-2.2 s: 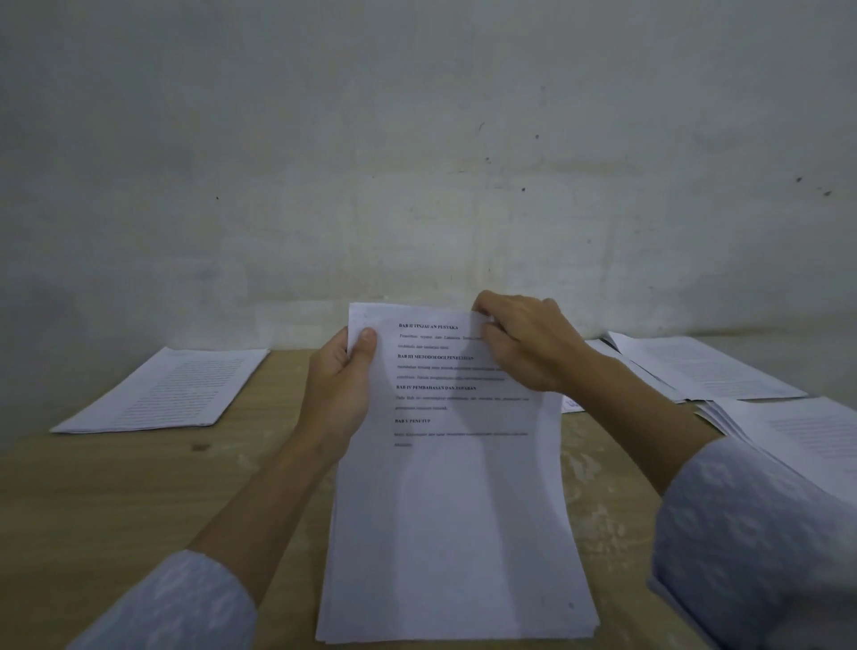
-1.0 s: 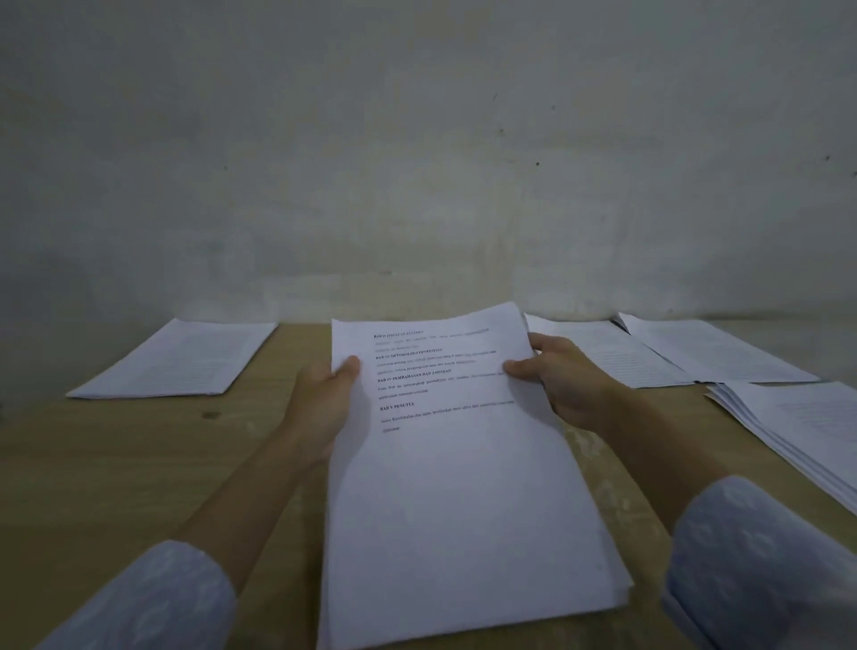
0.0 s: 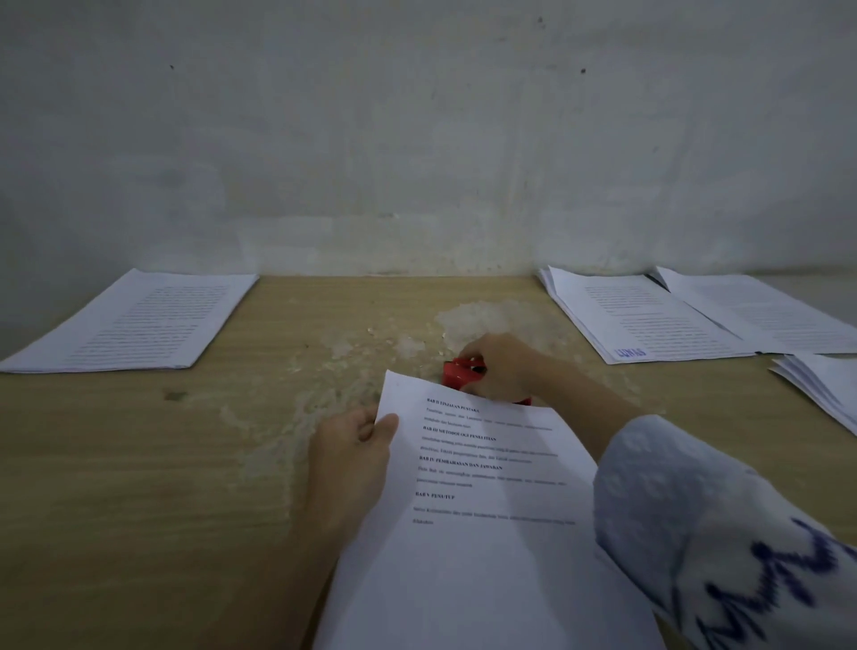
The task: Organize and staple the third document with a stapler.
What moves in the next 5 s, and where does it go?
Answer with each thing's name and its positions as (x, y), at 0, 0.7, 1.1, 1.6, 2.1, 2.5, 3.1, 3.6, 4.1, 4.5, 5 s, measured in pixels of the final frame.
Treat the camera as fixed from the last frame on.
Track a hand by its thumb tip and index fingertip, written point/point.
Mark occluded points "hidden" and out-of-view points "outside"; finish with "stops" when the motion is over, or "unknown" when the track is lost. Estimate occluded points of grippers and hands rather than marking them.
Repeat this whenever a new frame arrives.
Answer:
red stapler: (471, 375) (421, 363) (421, 359) (445, 313) (446, 337) (441, 339) (434, 339) (432, 342) (462, 348) (469, 369) (473, 376)
left hand: (392, 414)/(412, 420) (388, 405)/(404, 405) (385, 396)/(397, 385) (380, 389)/(387, 393) (392, 386)/(404, 376) (400, 381)/(410, 373) (397, 381)/(406, 380) (399, 380)/(411, 383) (396, 392)/(408, 395) (393, 392)/(406, 395) (397, 376)/(405, 372)
right hand: (460, 389)/(458, 363) (411, 375)/(416, 371) (411, 372)/(423, 377) (402, 328)/(420, 324) (449, 282)/(437, 315) (442, 284)/(431, 316) (433, 285)/(425, 319) (435, 283)/(429, 320) (420, 333)/(428, 323) (440, 366)/(439, 347) (433, 380)/(428, 378)

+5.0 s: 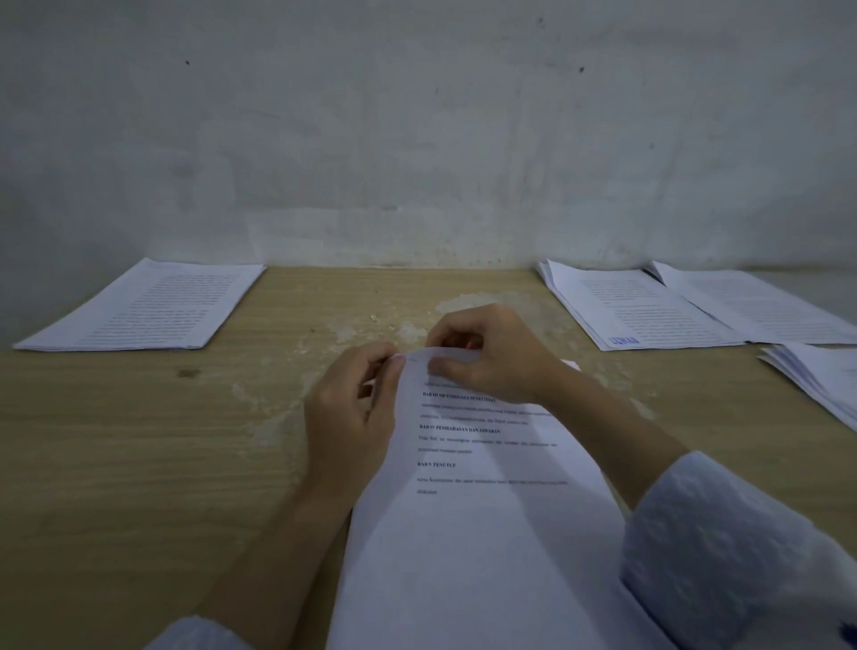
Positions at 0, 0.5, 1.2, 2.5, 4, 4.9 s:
white document with bold headings: (482, 493) (490, 491) (487, 491) (495, 465) (230, 345) (238, 361)
left hand: (397, 352)/(404, 349) (470, 392)/(468, 386) (466, 390)/(466, 386) (418, 359)/(423, 341) (76, 274)/(78, 283) (111, 294)/(99, 299)
right hand: (431, 360)/(426, 357) (469, 352)/(468, 349) (463, 358)/(460, 336) (468, 337)/(467, 347) (248, 254)/(248, 270) (241, 282)/(249, 280)

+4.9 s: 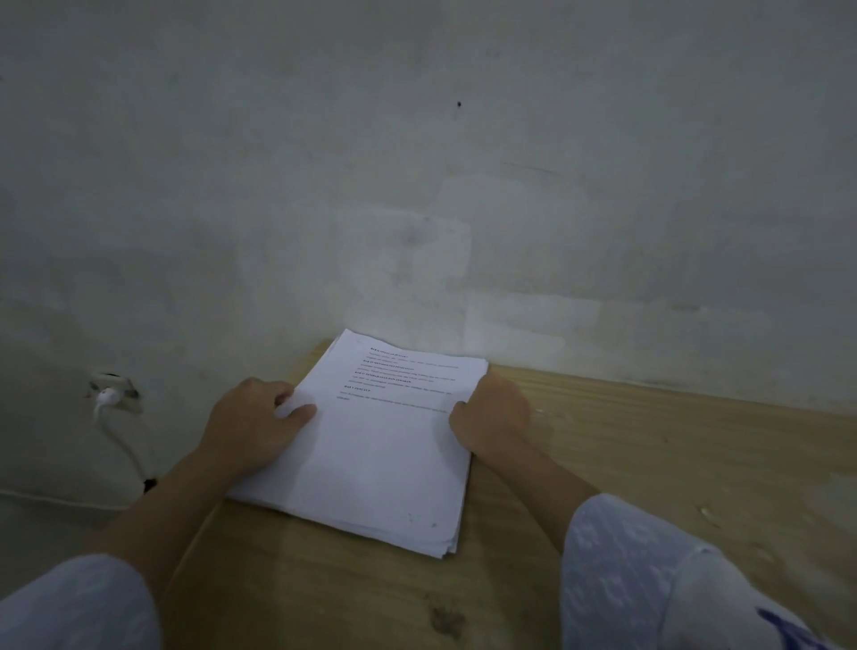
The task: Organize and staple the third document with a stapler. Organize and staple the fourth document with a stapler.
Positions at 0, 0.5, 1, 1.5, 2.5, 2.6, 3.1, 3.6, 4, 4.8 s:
white document with bold headings: (379, 432) (389, 417) (334, 368) stops
left hand: (309, 397)/(293, 399) (345, 405)/(315, 369) outside unknown
right hand: (467, 399)/(472, 393) (456, 417)/(470, 385) outside unknown

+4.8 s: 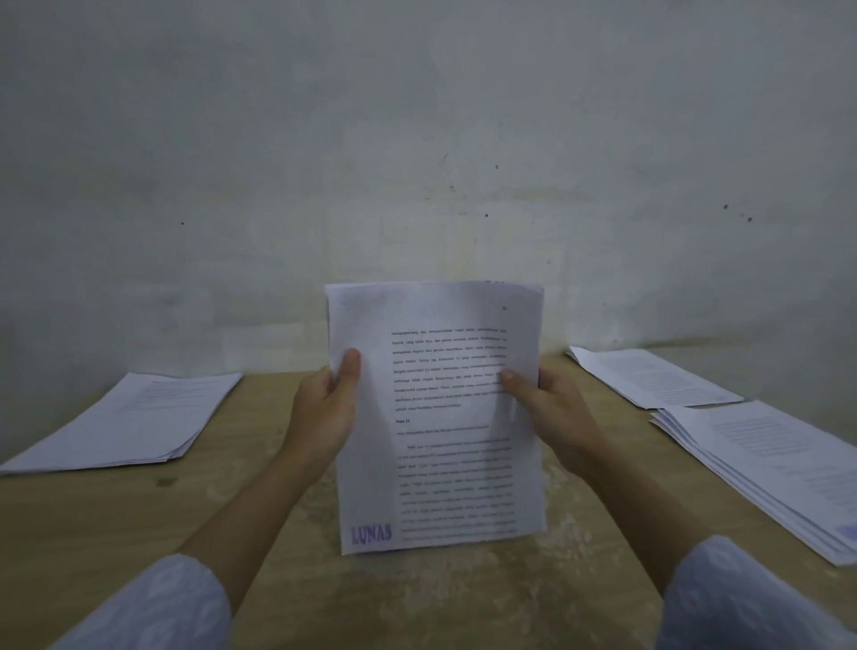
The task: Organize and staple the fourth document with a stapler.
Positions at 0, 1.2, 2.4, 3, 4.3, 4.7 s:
white document stamped LUNAS: (439, 415) (437, 422) (446, 503) (453, 514) (433, 569) (435, 548)
red stapler: hidden hidden hidden hidden (420, 440) (409, 394)
left hand: (353, 346)/(371, 383) (366, 309)/(388, 329) (343, 386)/(354, 408) (376, 386)/(396, 391) (361, 448)/(366, 465) (366, 439)/(372, 447)
right hand: (502, 368)/(490, 366) (398, 289)/(402, 293) (471, 352)/(468, 369) (410, 376)/(397, 369) (406, 446)/(411, 438) (397, 359)/(397, 371)

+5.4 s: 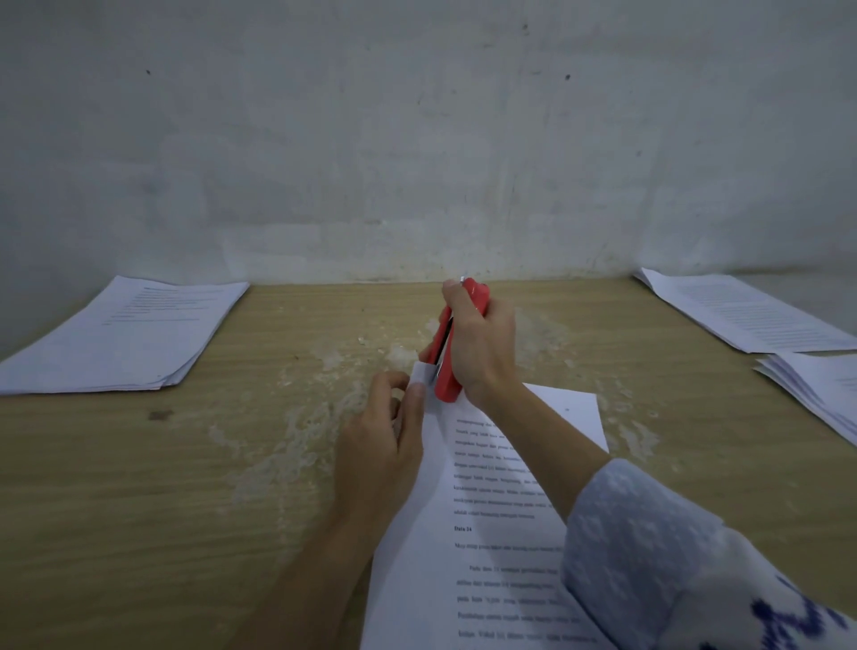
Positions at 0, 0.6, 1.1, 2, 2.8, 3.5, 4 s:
white document stamped LUNAS: (495, 531) (495, 533) (496, 537) (496, 541) (490, 541) (473, 523) (465, 511)
red stapler: (454, 342) (447, 343) (447, 346) (450, 353) (481, 369) hidden hidden
left hand: (419, 384)/(422, 386) (412, 387)/(419, 388) (412, 386)/(419, 393) (418, 390)/(429, 402) (407, 390)/(416, 406) (417, 386)/(416, 381) (404, 396)/(416, 396)
right hand: (444, 280)/(440, 313) (435, 283)/(434, 312) (442, 289)/(440, 322) (443, 304)/(451, 336) (448, 370)/(469, 348) (438, 372)/(432, 372) (441, 366)/(443, 382)

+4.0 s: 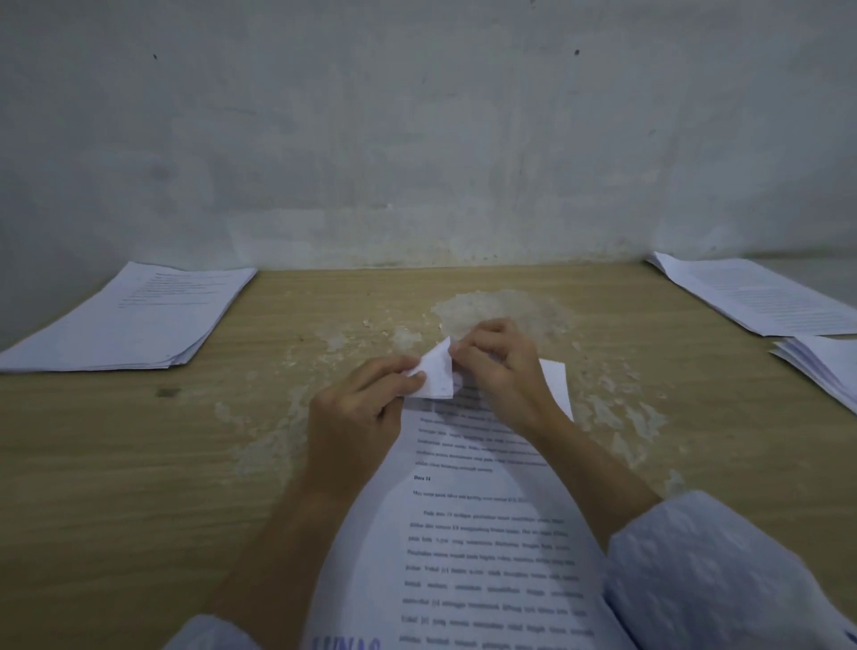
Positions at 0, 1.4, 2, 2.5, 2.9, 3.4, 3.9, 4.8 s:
white document stamped LUNAS: (466, 489) (466, 485) (465, 481) (469, 478) (462, 483) (463, 487) (465, 496) (477, 513)
left hand: (405, 375)/(418, 375) (397, 341)/(405, 333) (386, 343)/(393, 332) (386, 346)/(400, 338) (397, 337)/(407, 327) (408, 348)/(414, 330) (382, 361)/(393, 346) (411, 367)/(417, 366)
right hand: (443, 346)/(444, 361) (453, 344)/(451, 335) (446, 338)/(435, 325) (447, 338)/(436, 322) (422, 341)/(421, 335) (428, 342)/(426, 345) (439, 342)/(434, 346) (419, 372)/(412, 377)

